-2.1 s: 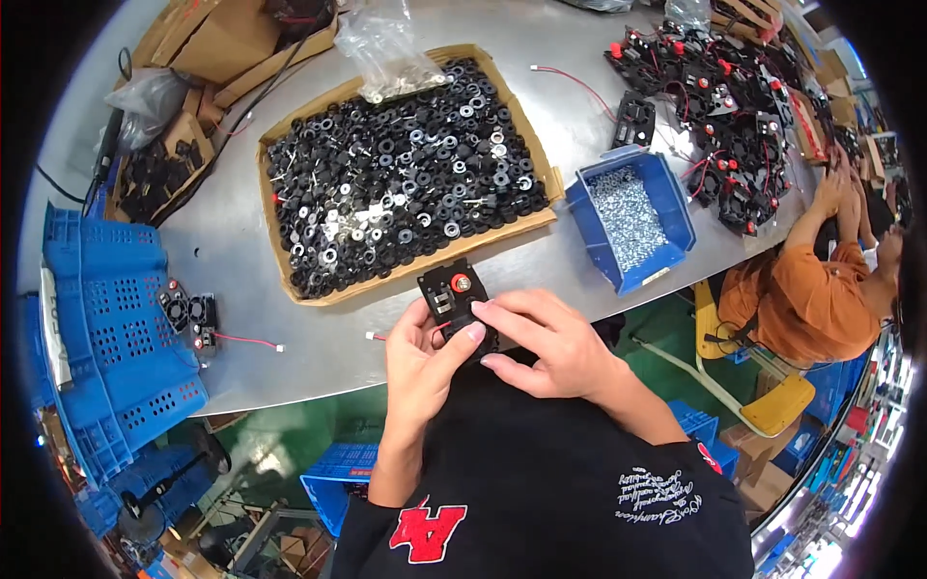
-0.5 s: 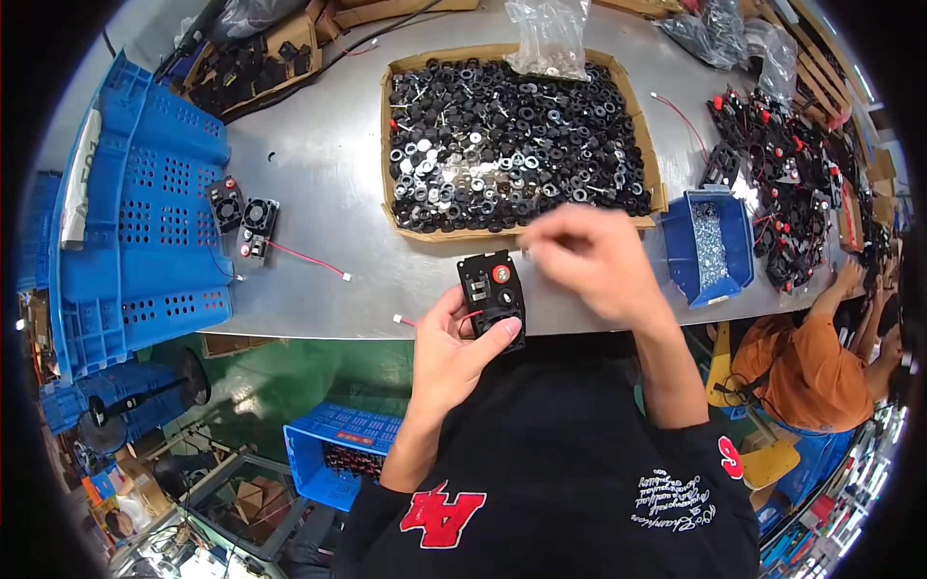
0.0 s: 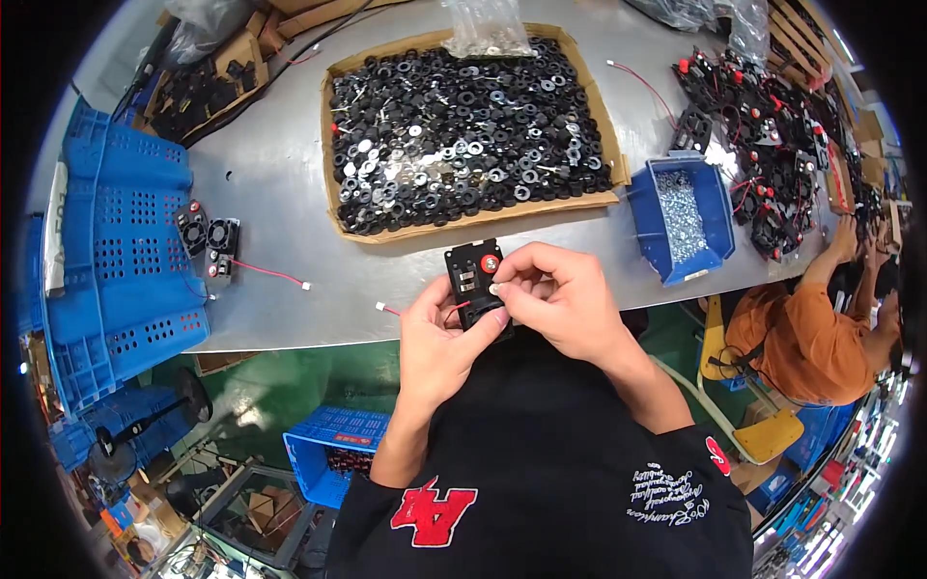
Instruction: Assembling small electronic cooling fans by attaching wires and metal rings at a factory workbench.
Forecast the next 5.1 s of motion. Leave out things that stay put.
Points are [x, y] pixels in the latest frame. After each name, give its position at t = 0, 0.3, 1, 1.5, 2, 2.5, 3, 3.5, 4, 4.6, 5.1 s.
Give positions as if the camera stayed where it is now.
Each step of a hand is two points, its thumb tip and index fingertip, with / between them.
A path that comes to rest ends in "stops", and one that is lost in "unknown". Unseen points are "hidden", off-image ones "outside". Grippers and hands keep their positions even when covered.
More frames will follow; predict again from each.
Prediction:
black fan assembly with red terminal: [479, 287] [493, 280] [525, 276] [536, 277] [538, 284] [542, 280] [533, 274] [529, 268] [521, 264] [512, 264] [495, 296]
silver metal washer: [495, 288] [503, 282] [535, 278] [548, 279] hidden hidden hidden hidden hidden [515, 264] hidden
left hand: [507, 310]/[491, 271] [516, 309]/[500, 269] [545, 305]/[532, 268] [558, 306]/[544, 265] [558, 312]/[547, 277] [554, 303]/[527, 256] [541, 291]/[521, 246] [539, 291]/[517, 242] [537, 282]/[510, 236] [513, 288]/[524, 248] [446, 318]/[521, 260]
right hand: [509, 288]/[505, 276] [604, 254]/[603, 242] [682, 215]/[685, 215] [648, 278]/[649, 270] [575, 294]/[565, 283] [569, 281]/[568, 271] [568, 280]/[567, 269] [557, 280]/[563, 264] [546, 285]/[556, 254] [571, 297]/[583, 268] [568, 320]/[574, 305]

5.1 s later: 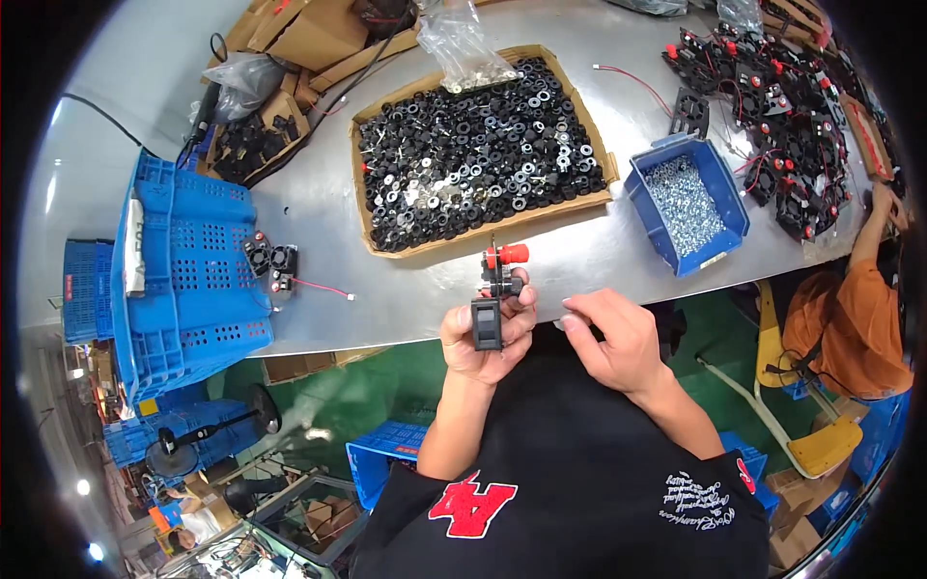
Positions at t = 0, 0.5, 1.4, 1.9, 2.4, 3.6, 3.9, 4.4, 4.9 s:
black fan assembly with red terminal: [495, 297] [340, 271] [279, 280] [290, 274] [301, 267] [392, 241] [273, 288] [302, 259] [302, 259]
black fan assembly with red terminal: [760, 181] [760, 181] [751, 180] [806, 209] [807, 206] [789, 225] [739, 206] [614, 246] [532, 278]
left hand: [450, 316]/[521, 264] [353, 275]/[350, 267] [287, 287]/[261, 298] [310, 287]/[275, 291] [292, 289]/[301, 267] [361, 258]/[395, 221] [287, 286]/[278, 293] [371, 259]/[374, 248] [541, 292]/[547, 268]
right hand: [574, 319]/[578, 303] [578, 329]/[585, 319] [745, 190]/[764, 171] [831, 216]/[829, 191] [838, 223]/[824, 193] [820, 248]/[810, 219] [790, 241]/[760, 206] [624, 296]/[622, 229] [575, 329]/[591, 267]

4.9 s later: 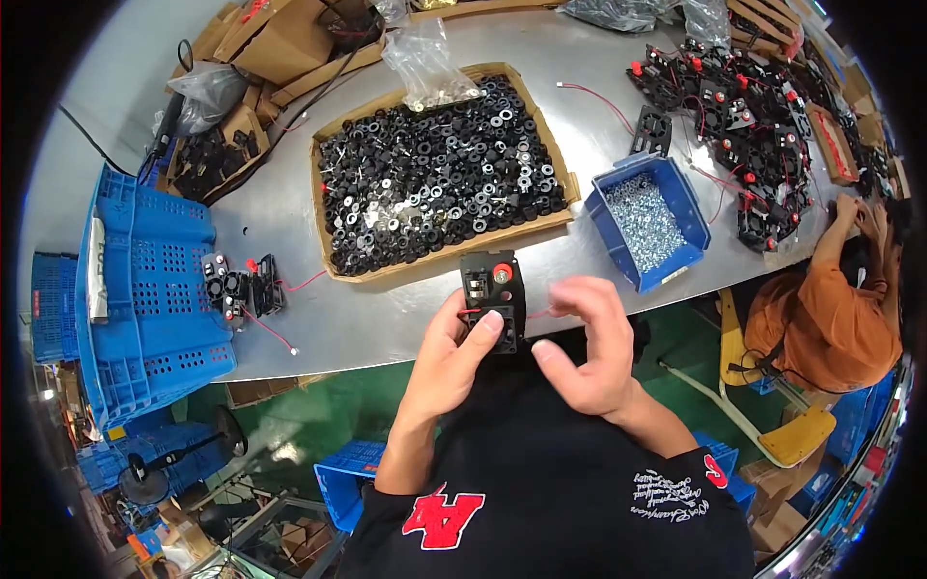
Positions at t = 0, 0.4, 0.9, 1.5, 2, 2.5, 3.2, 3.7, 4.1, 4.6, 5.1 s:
black fan assembly with red terminal: [492, 300] [475, 344] [438, 361] [461, 362] [471, 352] [440, 360] [426, 354] [457, 355] [470, 368] [488, 340] [498, 295]
black terminal post with metal screw: hidden hidden [531, 190] [469, 316] [475, 306] [448, 305] [433, 307] [468, 300] [484, 313] [493, 289] [545, 297]
left hand: [502, 314]/[507, 289] [510, 367]/[468, 296] [413, 312]/[461, 332] [453, 311]/[475, 311] [465, 303]/[483, 309] [438, 309]/[452, 302] [418, 304]/[441, 296] [451, 300]/[474, 293] [473, 310]/[492, 307] [471, 282]/[489, 276] [520, 321]/[486, 256]
right hand: [538, 349]/[552, 288] [502, 333]/[492, 313] [528, 199]/[530, 186] [476, 322]/[467, 302] [487, 313]/[472, 293] [452, 241]/[448, 202] [555, 219]/[557, 209] [552, 210]/[565, 205] [504, 303]/[493, 286] [503, 290]/[491, 281] [556, 301]/[542, 278]

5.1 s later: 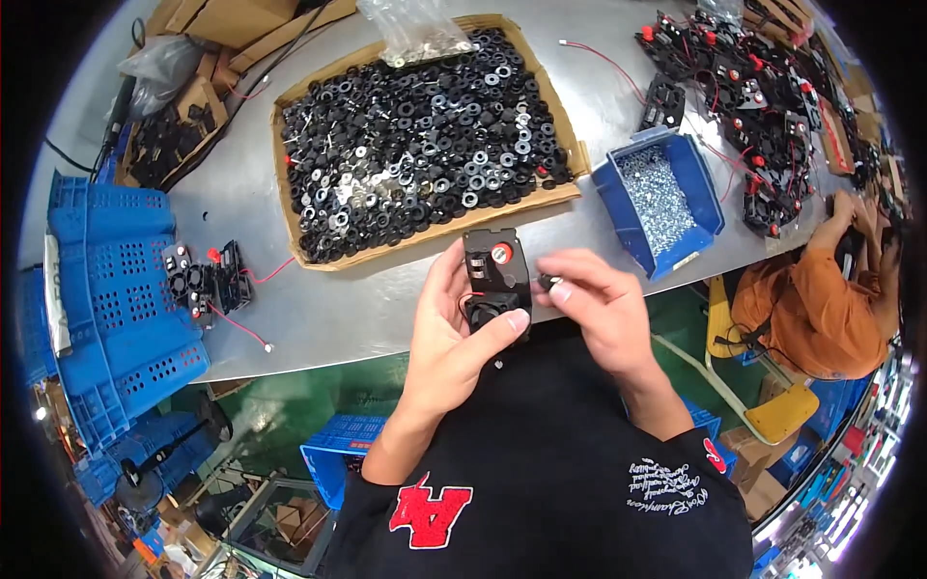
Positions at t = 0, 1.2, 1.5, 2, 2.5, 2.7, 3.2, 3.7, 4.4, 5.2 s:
black fan assembly with red terminal: [497, 282] [527, 296] [521, 306] [436, 311] [415, 323] [425, 325] [480, 300] [480, 297] [467, 293] [449, 300]
black terminal post with metal screw: [547, 282] [539, 296] [529, 305] [436, 303] [433, 317] [432, 322] [496, 304] [493, 302] [479, 293] [461, 302]
black plastic ring: hidden hidden hidden hidden [502, 137] [515, 163] [496, 303] [493, 302] [479, 293] [461, 302]
left hand: [524, 313]/[481, 236] [543, 321]/[540, 280] [529, 329]/[528, 275] [433, 335]/[448, 275] [417, 349]/[424, 287] [427, 353]/[439, 293] [498, 330]/[470, 268] [497, 323]/[474, 274] [481, 308]/[462, 271] [461, 320]/[446, 278]
right hand: [560, 287]/[544, 261] [560, 293]/[549, 273] [558, 305]/[555, 280] [521, 163]/[513, 152] [518, 149]/[512, 134] [531, 166]/[508, 149] [514, 316]/[514, 293] [606, 261]/[611, 241] [511, 122]/[513, 115] [393, 141]/[397, 135]

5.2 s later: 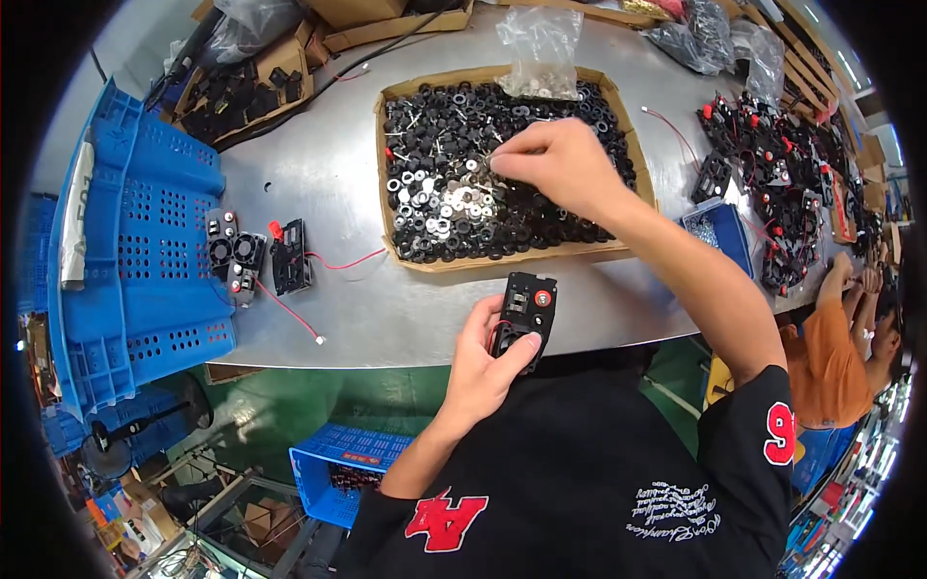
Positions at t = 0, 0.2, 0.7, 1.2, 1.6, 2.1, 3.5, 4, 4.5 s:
black fan assembly with red terminal: [526, 317] [514, 310] [526, 304] [517, 303] [530, 309] [547, 311] [556, 308] [546, 304] [543, 303]
silver metal washer: [491, 159] [506, 199] [542, 306] [528, 304] [540, 311] [558, 316] hidden hidden hidden
left hand: [538, 336]/[523, 296] [534, 330]/[514, 291] [543, 328]/[519, 285] [531, 324]/[512, 284] [542, 331]/[524, 289] [559, 336]/[541, 293] [559, 326]/[538, 286] [556, 321]/[530, 280] [562, 321]/[529, 283]
right hand: [506, 160]/[505, 156] [538, 218]/[540, 219] [551, 303]/[551, 306] [717, 253]/[719, 240] [710, 251]/[712, 244] [585, 334]/[576, 314] [580, 311]/[579, 300] [574, 301]/[573, 294] [571, 306]/[572, 299]

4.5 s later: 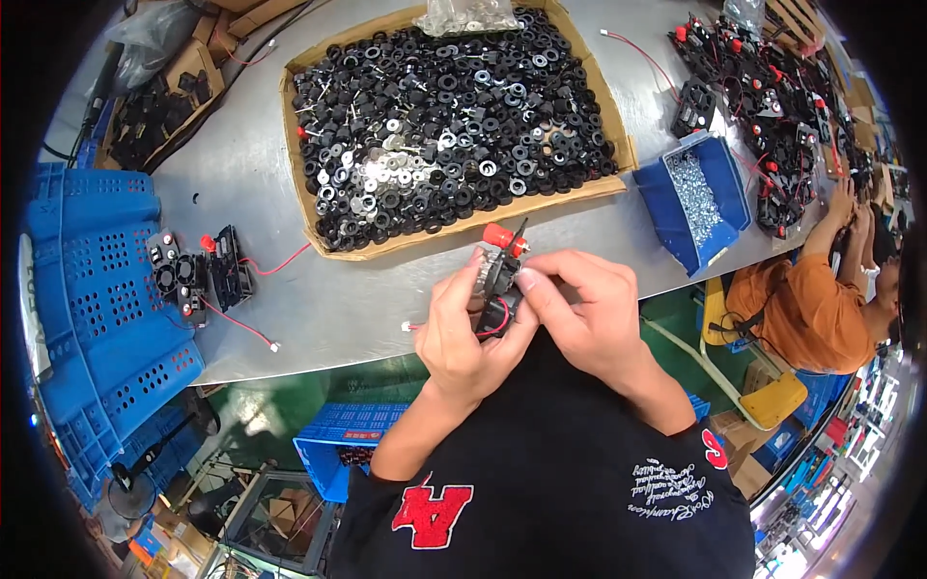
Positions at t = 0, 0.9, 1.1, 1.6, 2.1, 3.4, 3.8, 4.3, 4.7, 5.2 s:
black fan assembly with red terminal: [498, 276] [492, 268] [502, 274] [202, 233] [192, 190] stops
black fan assembly with red terminal: [773, 217] [773, 217] [773, 217] [773, 217] [773, 217] [439, 291] [466, 318] [484, 328] [484, 343] [467, 332]
black terminal post with metal screw: hidden hidden hidden hidden hidden hidden [543, 109] [555, 180] [487, 289] [454, 280]
left hand: [527, 291]/[478, 256] [520, 281]/[470, 247] [520, 292]/[465, 254] [210, 234]/[210, 231] [242, 268]/[213, 275] [436, 303]/[444, 270] [384, 310]/[430, 291] [419, 302]/[453, 284] [477, 303]/[497, 286] [451, 289]/[457, 273]
right hand: [532, 277]/[534, 268] [535, 280]/[533, 252] [546, 287]/[547, 256] [558, 306]/[552, 286] [731, 229]/[743, 225] [597, 240]/[593, 206] [554, 116]/[552, 92] [571, 192]/[552, 163] [509, 301]/[493, 273] [557, 122]/[555, 106]

